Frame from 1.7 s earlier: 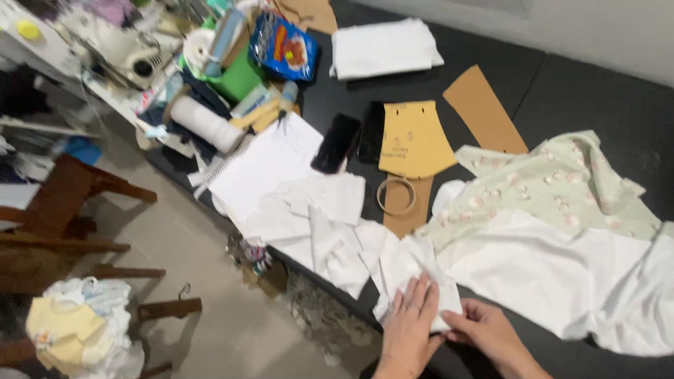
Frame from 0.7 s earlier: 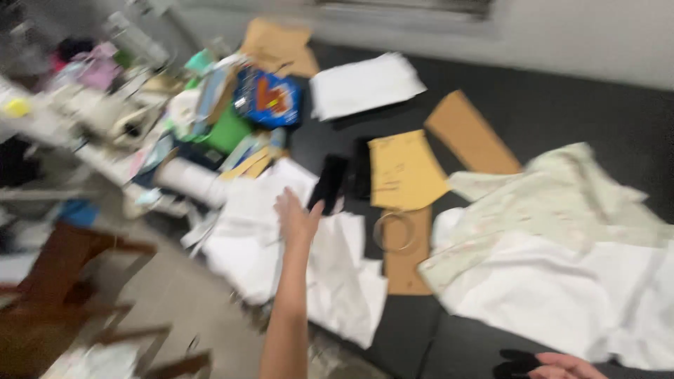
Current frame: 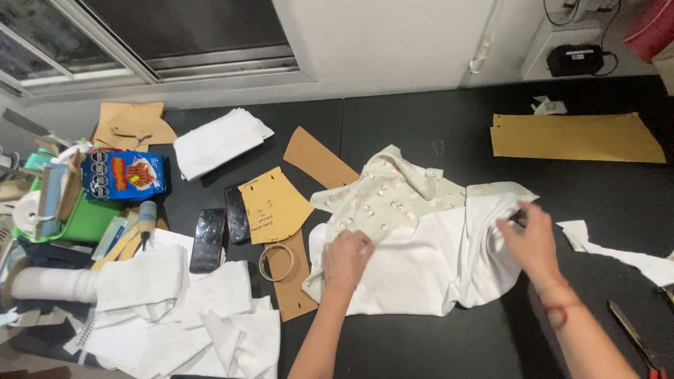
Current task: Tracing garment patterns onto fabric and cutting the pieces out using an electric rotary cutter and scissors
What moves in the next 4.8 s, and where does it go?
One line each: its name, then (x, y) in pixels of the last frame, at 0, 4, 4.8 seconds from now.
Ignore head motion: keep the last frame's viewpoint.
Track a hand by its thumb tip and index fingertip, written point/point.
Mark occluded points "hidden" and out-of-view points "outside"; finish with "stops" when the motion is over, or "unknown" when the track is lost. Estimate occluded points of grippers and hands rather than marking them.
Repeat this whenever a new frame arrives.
green printed fabric with white reverse: (421, 237) (442, 245) (438, 249)
left hand: (370, 246)/(368, 247) outside outside
right hand: (500, 222)/(519, 204) (610, 301)/(627, 295) unknown

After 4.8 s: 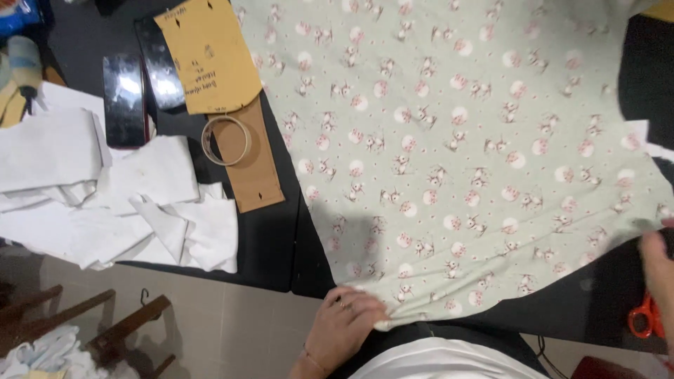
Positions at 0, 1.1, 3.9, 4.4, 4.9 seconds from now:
green printed fabric with white reverse: (453, 137) (432, 119) (561, 146) (499, 110) (509, 116)
left hand: (374, 310)/(387, 313) (387, 302)/(381, 281) (326, 228)/(324, 212) (336, 51)/(334, 53) (331, 162)/(326, 163)

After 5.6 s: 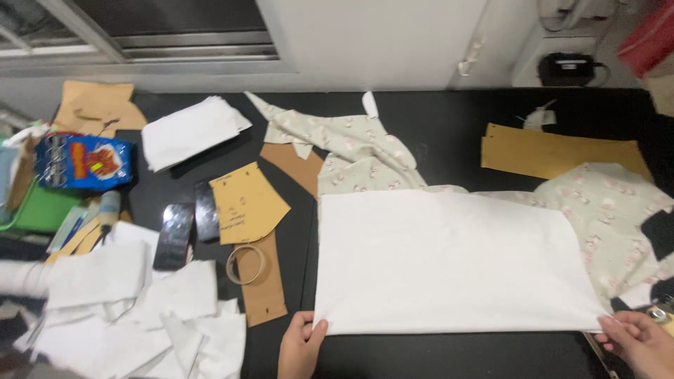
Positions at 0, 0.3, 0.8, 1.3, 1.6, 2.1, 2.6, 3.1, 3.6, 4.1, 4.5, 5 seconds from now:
green printed fabric with white reverse: (458, 237) (450, 245) (454, 250) (457, 240) stops
large yellow paper pattern: (560, 154) (560, 154) (560, 154) (560, 154) (561, 145) (503, 159) (479, 300) (444, 318) (435, 335) (414, 288) (414, 281) (415, 281)
left hand: (325, 322)/(320, 323) (322, 342)/(314, 342) (329, 348)/(324, 346) (333, 349)/(333, 348) (396, 296)/(392, 280) (389, 294)/(376, 266) (403, 330)/(385, 303) (362, 345)/(360, 337) (345, 311)/(332, 300) (336, 289)/(324, 270) (335, 289)/(332, 267) (414, 319)/(392, 281)
right hand: (602, 319)/(611, 319) (612, 327)/(618, 334) (616, 344)/(615, 333) (597, 294)/(600, 283) (525, 172)/(524, 152) (533, 192)/(526, 184) (527, 340)/(535, 331) (508, 339)/(537, 303) (528, 313)/(539, 296) (482, 290)/(494, 266) stops

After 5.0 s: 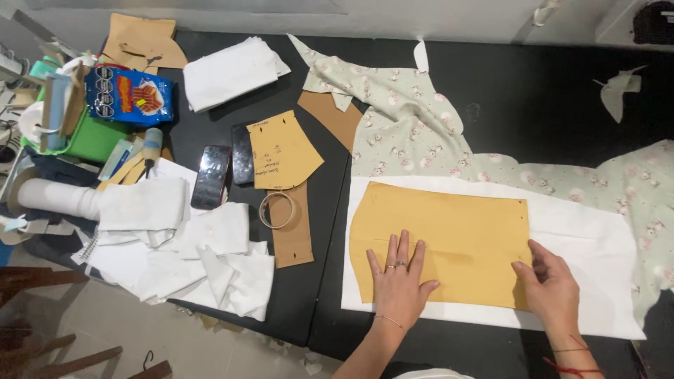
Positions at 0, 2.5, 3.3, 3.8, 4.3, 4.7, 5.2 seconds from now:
large yellow paper pattern: (442, 246) (435, 229) stops
white cut fabric piece: (238, 280) (238, 280) (238, 280) (238, 280) (231, 280) (220, 286) (242, 295)
left hand: (438, 280)/(421, 241) (308, 252)/(306, 238) (296, 243)/(295, 212) (310, 266)/(309, 242) (233, 293)/(201, 280) (246, 306)/(231, 304) (252, 332)/(251, 323)
right hand: (518, 264)/(532, 242) (501, 261)/(502, 252) (504, 265)/(508, 242) (503, 259)/(507, 272) unknown

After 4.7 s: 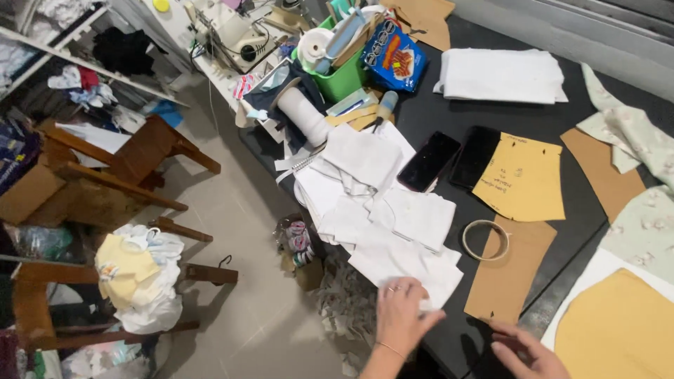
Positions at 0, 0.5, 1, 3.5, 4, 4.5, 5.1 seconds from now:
white cut fabric piece: (405, 268) (413, 286) (417, 289) hidden hidden outside (600, 340)
white cut fabric piece: hidden hidden hidden (429, 275) (461, 266) (472, 254) (523, 291)
left hand: (436, 307)/(421, 295) (449, 341)/(446, 330) (487, 365)/(462, 360) (424, 267)/(401, 281) (440, 255)/(433, 263) (460, 280)/(458, 240) (530, 324)/(541, 306)
right hand: (497, 344)/(492, 324) (479, 328)/(473, 315) (475, 331)/(473, 328) unknown

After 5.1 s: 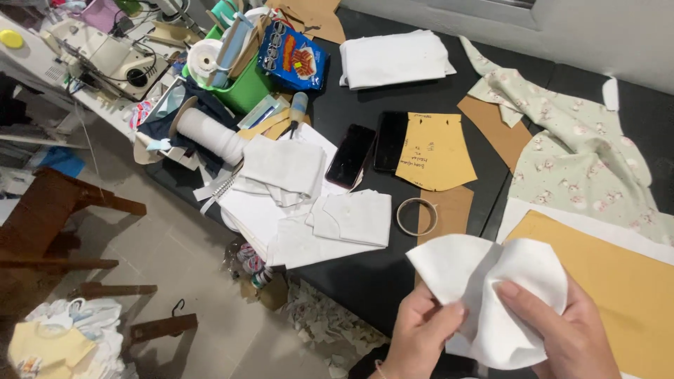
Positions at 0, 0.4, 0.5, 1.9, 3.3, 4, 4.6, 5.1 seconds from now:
large yellow paper pattern: (606, 284) (606, 284) (606, 284) (606, 284) (606, 284) (606, 284) (618, 285) outside
white cut fabric piece: (521, 300) (494, 295) (426, 289) (645, 342) (485, 333) (420, 328) (390, 297) (361, 283)
white cut fabric piece: (451, 274) (379, 253) (345, 234) (549, 307) (492, 329) (422, 324) (389, 294) (360, 282)
left hand: (462, 305)/(469, 283) (340, 238)/(347, 246) (324, 237)/(333, 230) (508, 279)/(548, 251) (386, 331)/(378, 345) (390, 326)/(375, 322) (379, 284)/(361, 257) (387, 311)/(368, 284)
right hand: (504, 285)/(504, 267) (483, 278)/(481, 260) (425, 276)/(418, 254) (612, 348)/(550, 299) (593, 323)/(619, 341) (609, 320)/(610, 307) outside outside

